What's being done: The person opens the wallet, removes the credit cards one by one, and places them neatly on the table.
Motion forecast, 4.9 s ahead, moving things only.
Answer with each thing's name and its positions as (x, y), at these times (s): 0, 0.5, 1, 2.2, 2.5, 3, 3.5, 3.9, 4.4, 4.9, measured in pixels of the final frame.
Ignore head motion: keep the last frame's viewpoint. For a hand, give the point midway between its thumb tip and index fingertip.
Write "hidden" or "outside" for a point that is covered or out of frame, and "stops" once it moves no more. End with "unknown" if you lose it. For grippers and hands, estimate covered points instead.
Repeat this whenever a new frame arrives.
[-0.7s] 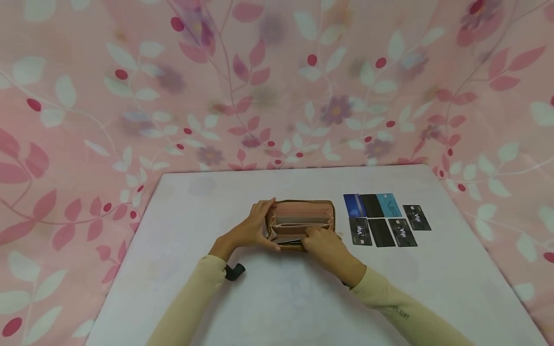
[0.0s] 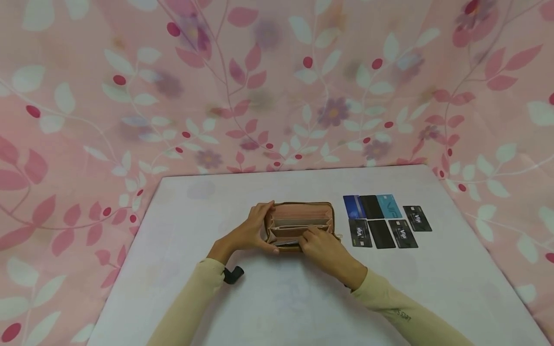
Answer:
black VIP card: hidden (293, 240) (293, 238) (329, 177) (340, 170) (344, 178) (345, 181) (344, 183) (340, 181) (340, 181)
right hand: (305, 244) (304, 237) (303, 237) (341, 177) (351, 169) (353, 178) (354, 182) (353, 186) (335, 183) (294, 222)

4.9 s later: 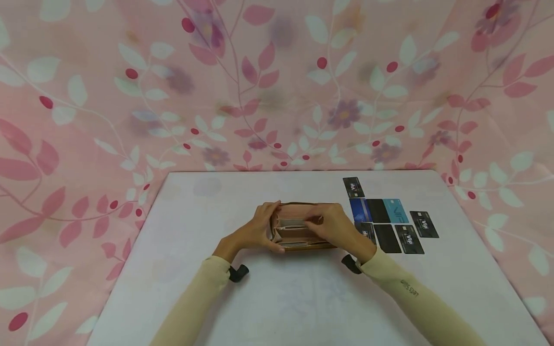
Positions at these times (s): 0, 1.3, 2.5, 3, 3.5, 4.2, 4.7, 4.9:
black VIP card: hidden hidden hidden hidden (289, 233) (339, 183) (374, 177) (376, 181)
right hand: (301, 224) (291, 246) (295, 246) (292, 247) (297, 237) (345, 182) (381, 174) (383, 178)

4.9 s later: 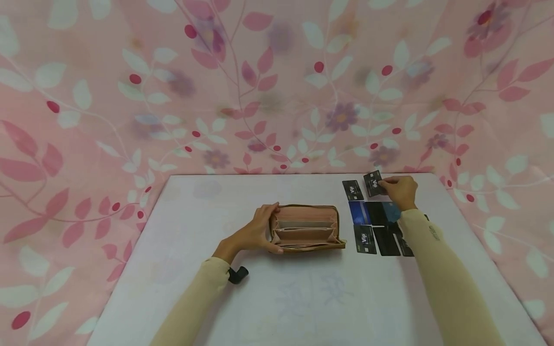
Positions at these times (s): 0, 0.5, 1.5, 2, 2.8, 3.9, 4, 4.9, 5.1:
pale lavender card: hidden hidden hidden hidden hidden hidden hidden (317, 193) (338, 182)
right hand: (381, 181) (379, 187) (344, 174) (291, 228) (282, 248) (288, 243) (287, 245) (325, 193) (347, 179)

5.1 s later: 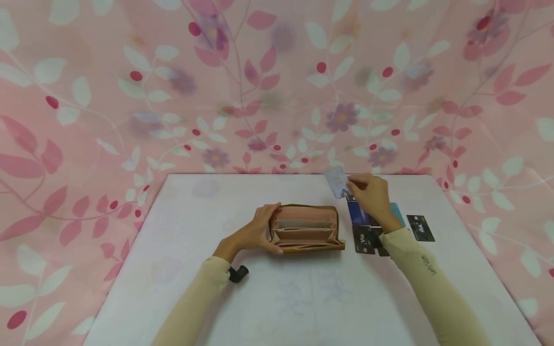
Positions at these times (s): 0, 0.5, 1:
pale lavender card: (338, 183) (385, 183) (389, 192)
right hand: (347, 180) (394, 181) (398, 191)

